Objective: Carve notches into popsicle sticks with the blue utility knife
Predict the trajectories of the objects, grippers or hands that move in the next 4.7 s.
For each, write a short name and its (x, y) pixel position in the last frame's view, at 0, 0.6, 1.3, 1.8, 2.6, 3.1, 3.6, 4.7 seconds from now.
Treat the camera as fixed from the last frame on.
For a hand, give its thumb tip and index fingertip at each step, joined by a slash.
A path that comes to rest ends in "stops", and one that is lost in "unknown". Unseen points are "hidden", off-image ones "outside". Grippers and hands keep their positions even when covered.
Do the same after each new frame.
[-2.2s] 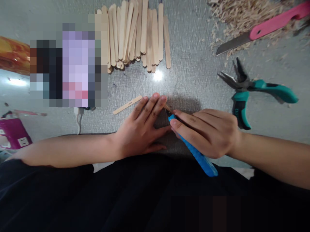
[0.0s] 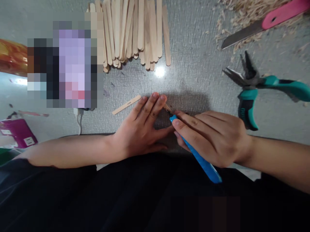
blue utility knife: (195, 150) (198, 154) (202, 153) (201, 156) (210, 156) (215, 156) (223, 154) (224, 146)
wooden popsicle stick: (168, 108) (168, 110) (170, 110) (168, 116) (168, 121) stops
left hand: (164, 146)/(180, 119) (166, 148)/(181, 117) (165, 145)/(180, 119) (168, 145)/(159, 134) (164, 132)/(175, 107) (162, 132)/(175, 108) (164, 132)/(176, 106) (168, 139)/(172, 112)
right hand: (179, 130)/(175, 122) (180, 134)/(177, 126) (182, 133)/(179, 125) (180, 133)/(177, 132) (181, 139)/(176, 137) (184, 136)/(176, 138) (185, 134)/(182, 131) (186, 132)/(175, 135)

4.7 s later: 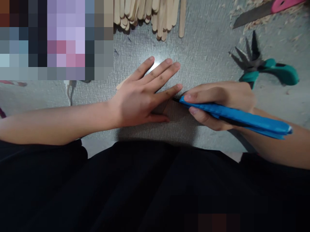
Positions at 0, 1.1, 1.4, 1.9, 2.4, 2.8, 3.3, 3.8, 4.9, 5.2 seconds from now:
blue utility knife: (232, 115) (237, 122) (239, 120) (236, 128) (205, 130) (203, 130) (202, 130) (205, 132) (207, 133) (208, 133)
wooden popsicle stick: (171, 103) (174, 102) (175, 96) (168, 102) (166, 99) stops
left hand: (169, 122)/(175, 94) (163, 116)/(182, 88) (169, 113)/(168, 96) (161, 102)/(154, 106) (158, 96)/(155, 100) (157, 95)/(155, 99) (158, 95)/(153, 100) (156, 94)/(151, 100) stops
right hand: (191, 109)/(183, 108) (194, 113)/(187, 109) (196, 112)/(196, 101) (197, 120)/(194, 115) (180, 113)/(172, 110) (178, 113)/(171, 108) (179, 114)/(171, 110) (183, 114)/(171, 114) (186, 117)/(171, 112) (187, 117)/(172, 114)

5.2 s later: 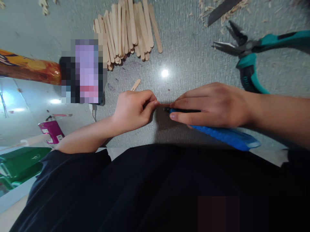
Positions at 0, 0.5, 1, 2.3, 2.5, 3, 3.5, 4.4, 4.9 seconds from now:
blue utility knife: (208, 131) (207, 131) (204, 132) (201, 128) (203, 128) (205, 130) (207, 131) (210, 132) (217, 122)

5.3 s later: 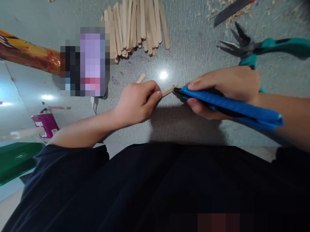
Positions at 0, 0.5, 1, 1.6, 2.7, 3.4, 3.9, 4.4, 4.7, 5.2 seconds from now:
blue utility knife: (228, 106) (235, 106) (235, 105) (231, 106) (229, 112) (215, 105) (220, 107) (219, 107) (218, 109) (208, 119)
wooden popsicle stick: (165, 94) (168, 101) (168, 108) (170, 101) (173, 100) stops
left hand: (159, 95)/(158, 101) (167, 108)/(167, 99) (158, 96)/(162, 102) (170, 113)/(160, 95) (165, 108)/(177, 92) (169, 107)/(165, 90) (169, 108)/(168, 100) (168, 107)/(168, 100) stops
right hand: (189, 99)/(178, 95) (192, 104)/(184, 96) (194, 102)/(180, 94) (193, 105)/(180, 98) (190, 108)/(184, 103) (185, 107)/(178, 97) (185, 106)/(180, 99) (185, 104)/(179, 100) (185, 106)/(180, 103) (182, 109)/(182, 106)

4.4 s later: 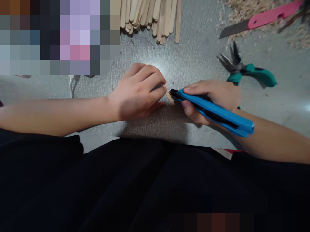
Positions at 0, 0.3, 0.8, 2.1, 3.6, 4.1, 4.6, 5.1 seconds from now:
blue utility knife: (212, 111) (211, 113) (200, 121) (204, 128) (242, 109) (221, 106) (216, 105) (215, 104)
left hand: (163, 104)/(164, 96) (162, 103)/(163, 95) (163, 102)/(162, 96) (163, 102)/(156, 94) (165, 108)/(164, 87) (158, 103)/(173, 87) stops
right hand: (181, 104)/(178, 98) (181, 105)/(178, 101) (177, 108)/(179, 104) (184, 111)/(181, 113) (185, 107)/(191, 96) (191, 99)/(186, 90) (185, 103)/(180, 93) (185, 102)/(181, 93)

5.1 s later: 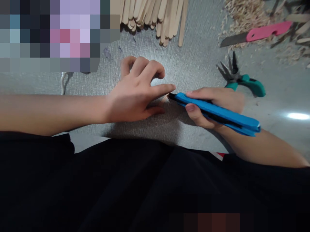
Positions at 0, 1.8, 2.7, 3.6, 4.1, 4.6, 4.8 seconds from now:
blue utility knife: (214, 111) hidden (196, 131) (198, 130) (204, 121) (204, 126) (205, 127)
left hand: (161, 106)/(174, 90) (162, 107)/(174, 88) (162, 106)/(173, 87) (166, 110)/(170, 89) (163, 103)/(167, 86) (161, 104)/(170, 88) (161, 106)/(170, 88)

